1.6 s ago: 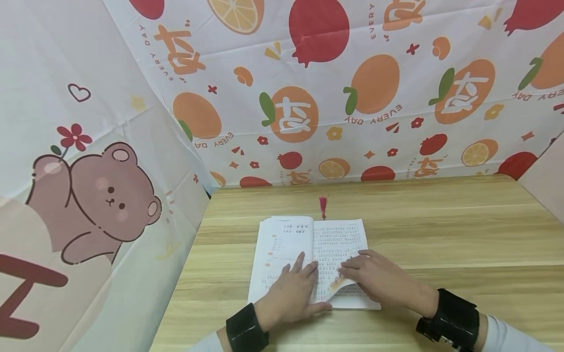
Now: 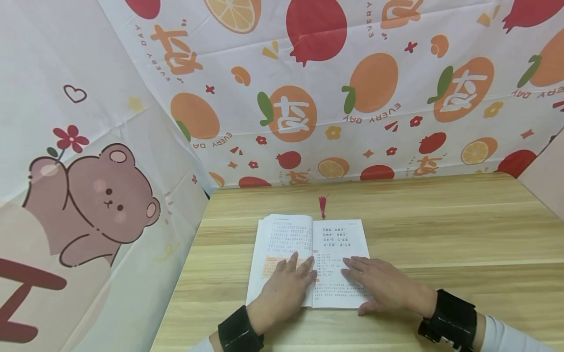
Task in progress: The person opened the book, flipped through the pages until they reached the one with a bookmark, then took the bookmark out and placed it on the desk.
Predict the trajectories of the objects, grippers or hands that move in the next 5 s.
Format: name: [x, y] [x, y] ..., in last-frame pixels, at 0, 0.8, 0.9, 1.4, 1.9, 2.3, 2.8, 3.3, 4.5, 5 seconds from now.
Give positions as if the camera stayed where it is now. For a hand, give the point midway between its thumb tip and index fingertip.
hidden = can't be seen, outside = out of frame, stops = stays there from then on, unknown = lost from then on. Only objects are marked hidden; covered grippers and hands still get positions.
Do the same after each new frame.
left hand: [296, 280] [298, 281] [297, 282] [311, 293] [302, 271] [291, 266] [300, 288] [302, 286] [304, 287] [311, 286]
right hand: [336, 293] [336, 294] [337, 294] [330, 280] [318, 265] [327, 281] [336, 296] [337, 295] [341, 289] [329, 269]

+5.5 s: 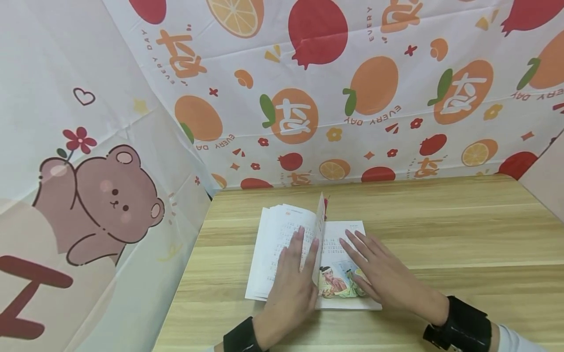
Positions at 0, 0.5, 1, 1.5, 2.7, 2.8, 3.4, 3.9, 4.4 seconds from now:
left hand: [300, 263] [299, 281] [301, 290] [301, 289] [314, 291] [317, 291] [301, 263] [294, 282] [297, 287]
right hand: [332, 262] [339, 290] [338, 294] [338, 294] [335, 280] [330, 275] [318, 263] [338, 289] [344, 297]

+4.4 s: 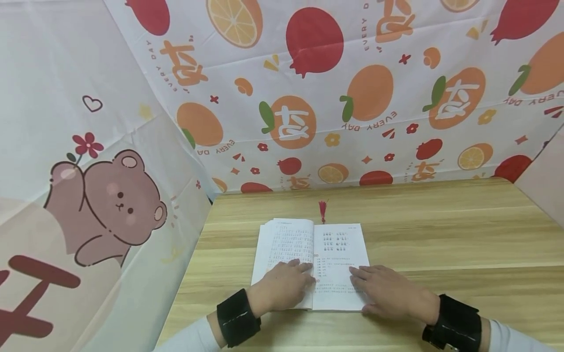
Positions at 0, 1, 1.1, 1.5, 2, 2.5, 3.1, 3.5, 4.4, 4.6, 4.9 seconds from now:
left hand: [296, 289] [298, 293] [299, 293] [302, 294] [311, 294] [310, 280] [305, 265] [298, 288] [304, 291] stops
right hand: [342, 298] [343, 296] [344, 297] [343, 298] [335, 285] [318, 270] [329, 271] [332, 295] stops

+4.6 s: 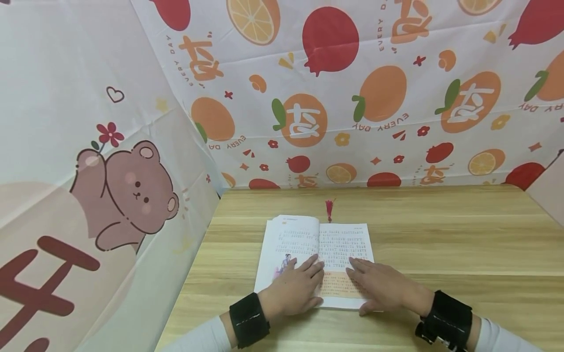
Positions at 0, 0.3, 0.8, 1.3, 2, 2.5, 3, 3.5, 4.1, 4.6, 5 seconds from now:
left hand: [309, 288] [310, 289] [317, 292] [309, 265] [305, 281] [307, 283] [309, 288] [309, 288] [321, 290] [304, 253] [304, 272]
right hand: [339, 295] [340, 295] [335, 280] [325, 253] [339, 291] [340, 293] [340, 295] [342, 296] [337, 274] [330, 260] [338, 290]

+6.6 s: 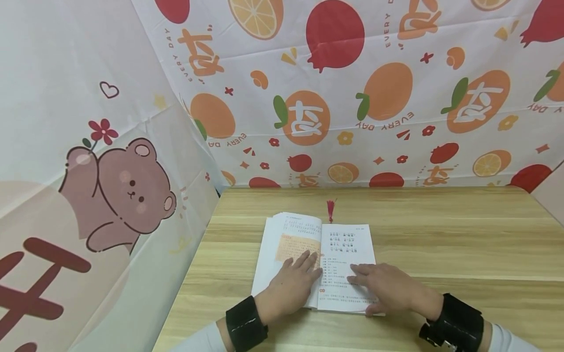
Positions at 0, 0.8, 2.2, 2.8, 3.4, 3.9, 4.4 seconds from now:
left hand: [302, 279] [314, 274] [309, 290] [309, 290] [312, 291] [313, 270] [307, 274]
right hand: [343, 299] [323, 260] [339, 296] [338, 295] [340, 292] [327, 258] [335, 291]

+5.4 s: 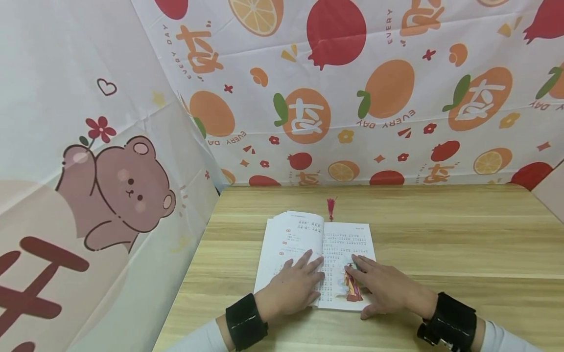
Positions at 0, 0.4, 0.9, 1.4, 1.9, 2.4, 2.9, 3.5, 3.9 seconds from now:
left hand: [308, 288] [309, 288] [316, 292] [309, 262] [305, 275] [305, 280] unknown
right hand: [338, 295] [338, 294] [342, 284] [326, 257] [337, 293] [339, 295] [339, 295] [339, 293] [332, 279]

